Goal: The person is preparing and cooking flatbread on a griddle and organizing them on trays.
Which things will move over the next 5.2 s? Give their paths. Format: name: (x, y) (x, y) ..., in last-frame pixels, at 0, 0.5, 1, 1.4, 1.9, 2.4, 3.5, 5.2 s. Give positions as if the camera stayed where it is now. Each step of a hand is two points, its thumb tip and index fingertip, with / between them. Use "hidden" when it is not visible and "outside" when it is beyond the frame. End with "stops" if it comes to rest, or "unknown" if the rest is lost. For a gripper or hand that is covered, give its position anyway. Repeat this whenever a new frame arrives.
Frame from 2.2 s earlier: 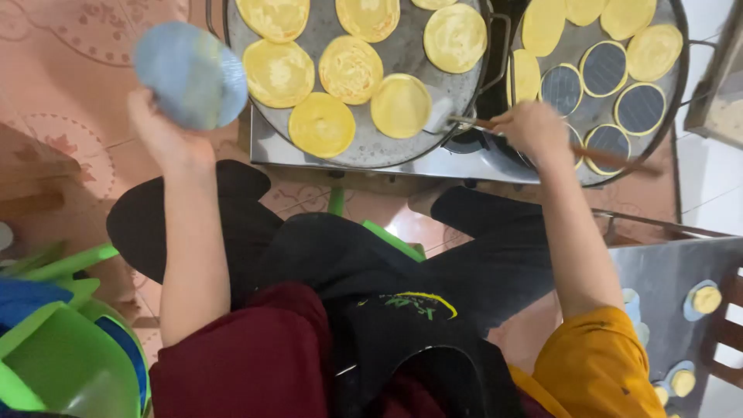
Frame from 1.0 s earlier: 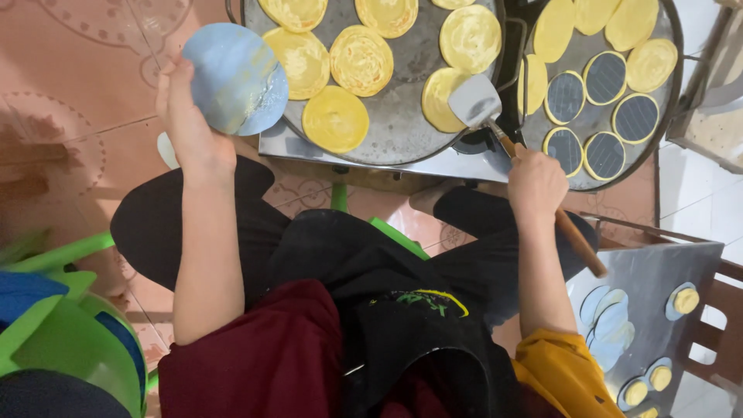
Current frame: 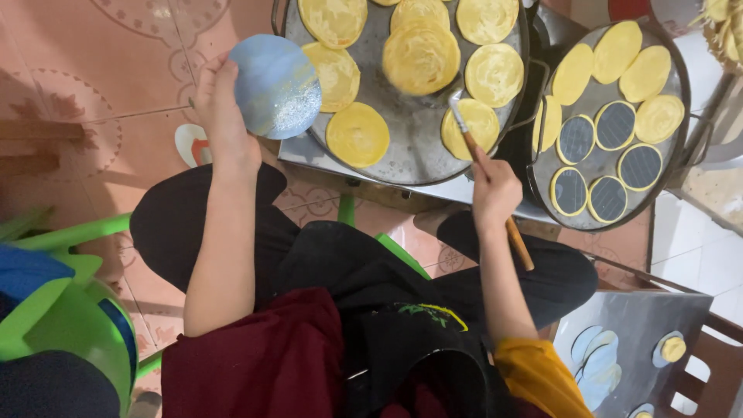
metal spatula with wooden handle: (488, 174) (508, 165) (498, 155) (472, 121) (467, 164) (534, 89) outside hidden
yellow flatbread: (420, 58) (390, 86) (425, 26) (429, 8) hidden hidden hidden hidden
dough round on plastic disc: hidden hidden hidden hidden hidden hidden outside (607, 376)
blue plastic disc: (274, 87) (279, 88) (282, 91) (283, 91) (285, 88) (299, 89) (584, 376) (584, 376)
left hand: (226, 66)/(231, 56) (231, 66)/(239, 57) (238, 66)/(247, 59) (235, 62)/(243, 57) (234, 62)/(243, 52) (257, 62)/(262, 52) (592, 385)/(604, 378) (577, 318)/(591, 326)
right hand: (475, 163)/(479, 148) (496, 151)/(496, 142) (486, 146)/(487, 138) (469, 114)/(468, 102) (458, 157)/(471, 154) (523, 90)/(527, 75) outside unknown

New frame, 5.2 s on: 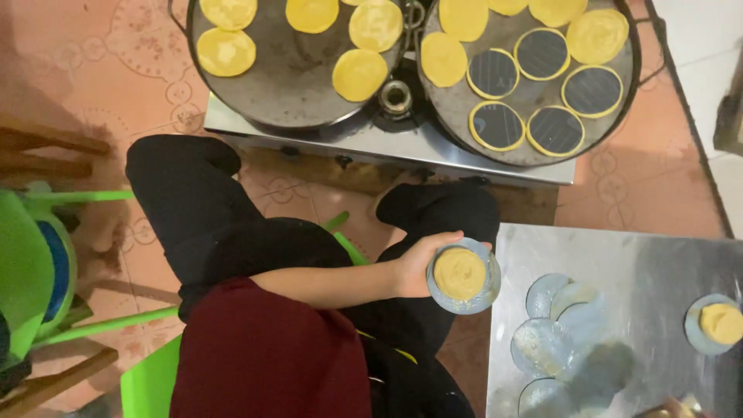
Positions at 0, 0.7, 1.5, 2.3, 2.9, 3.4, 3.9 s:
dough round on plastic disc: (461, 275) (276, 146) (270, 57) (274, 81) (271, 76) (273, 72) (260, 55)
dough round on plastic disc: hidden (247, 79) outside outside outside outside outside
left hand: (461, 234)/(489, 248) (273, 98)/(299, 83) outside outside outside outside outside

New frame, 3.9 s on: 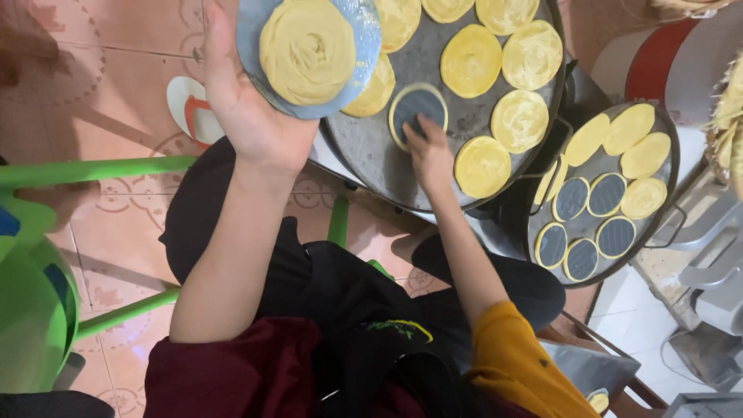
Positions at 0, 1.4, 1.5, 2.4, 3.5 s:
dough round on plastic disc: (418, 117) (416, 94) stops
dough round on plastic disc: (308, 49) (407, 178) (408, 176) (414, 169) (429, 170)
left hand: (212, 25)/outside (390, 102)/(384, 87) (390, 101)/(383, 87) (385, 111)/(378, 96) (392, 107)/(386, 89)
right hand: (411, 146)/(405, 127) (396, 152)/(414, 118) (396, 152)/(413, 117) (422, 154)/(437, 126) (416, 184)/(410, 155)

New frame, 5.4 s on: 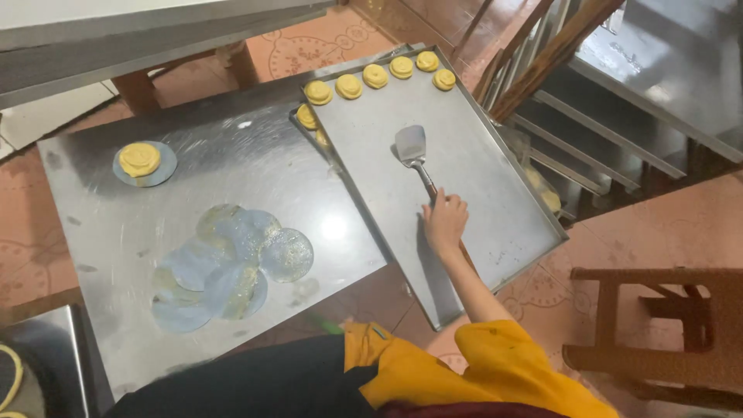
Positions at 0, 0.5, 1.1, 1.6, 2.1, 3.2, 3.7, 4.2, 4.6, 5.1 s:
metal spatula with wooden handle: (435, 200) (432, 197) (432, 197) (432, 197) (432, 197) (432, 197) (432, 197) (432, 197) (432, 197) (496, 166)
large metal tray: (434, 182) (432, 182) (433, 175) (426, 160) stops
blue plastic disc: (236, 290) (236, 290) (236, 290) (249, 289) (282, 289) (282, 289) (282, 289) (278, 290) (265, 278) (265, 278)
blue plastic disc: (286, 254) (286, 254) (286, 254) (299, 254) (342, 219) stops
blue plastic disc: hidden hidden hidden (199, 259) (158, 253) (127, 222) stops
blue plastic disc: (182, 304) (182, 304) (182, 304) (182, 304) (182, 304) (185, 275) (120, 301) (114, 289) stops
blue plastic disc: hidden hidden hidden hidden (229, 220) (235, 159) (200, 174) stops
blue plastic disc: hidden hidden hidden hidden hidden (240, 236) (280, 224) (283, 212) stops
right hand: (423, 207)/(436, 191) (361, 203)/(361, 187) (363, 209)/(361, 194) (306, 284)/(290, 257) (235, 241)/(220, 217) (240, 148)/(238, 135) (267, 238)/(256, 214) (267, 284)/(250, 260) (354, 210)/(361, 182) (469, 167)/(467, 159)

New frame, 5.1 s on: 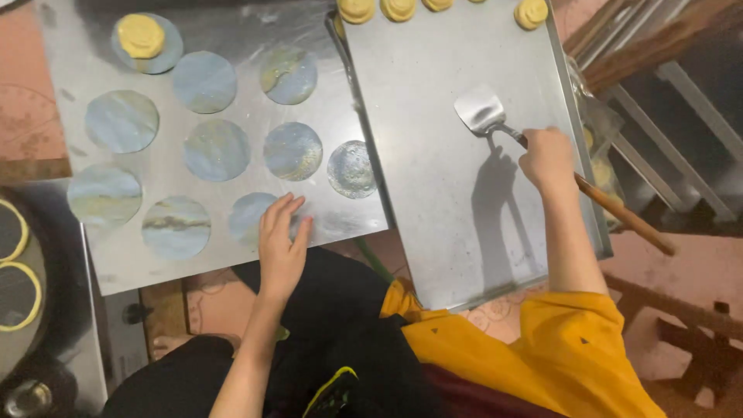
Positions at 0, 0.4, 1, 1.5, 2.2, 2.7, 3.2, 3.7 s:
metal spatula with wooden handle: (557, 163) (581, 128) (540, 62) (514, 71) (468, 88) (510, 140) (475, 204) (475, 204)
coiled yellow dough ball: (355, 8) (355, 8) (355, 8) (355, 8) (369, 12) (343, 44) (356, 227) (285, 161)
coiled yellow dough ball: (398, 7) (398, 7) (398, 7) (398, 7) outside (327, 38) (324, 222) (222, 320)
coiled yellow dough ball: (438, 3) (438, 3) outside outside outside (315, 27) (302, 212) (201, 327)
left hand: (307, 223)/(301, 204) (335, 174)/(331, 159) (444, 20)/outside outside outside (306, 26)/(318, 18) (308, 221)/(288, 206) (183, 343)/(188, 321)
right hand: (523, 153)/(524, 142) (530, 108)/(529, 103) (504, 45)/(500, 37) (491, 53)/(483, 47) (439, 62)/(434, 65) (492, 122)/(486, 102) (389, 199)/(341, 207) (279, 180)/(285, 142)

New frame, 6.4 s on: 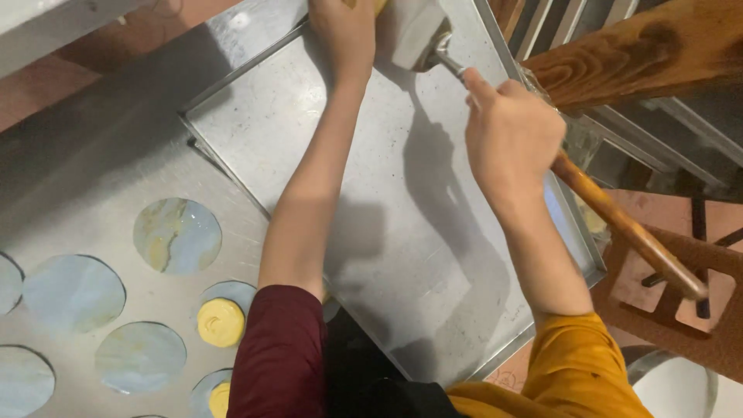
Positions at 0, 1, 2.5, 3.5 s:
metal spatula with wooden handle: (540, 145) (405, 350) (563, 379) (701, 388)
large metal tray: (395, 180) (395, 180) (430, 215) (354, 271)
coiled yellow dough ball: hidden outside (139, 351) hidden
left hand: outside outside (372, 298)/(356, 290) outside
right hand: (479, 96)/(471, 74) (167, 325)/(146, 277) (538, 331)/(542, 338) (625, 331)/(621, 329)

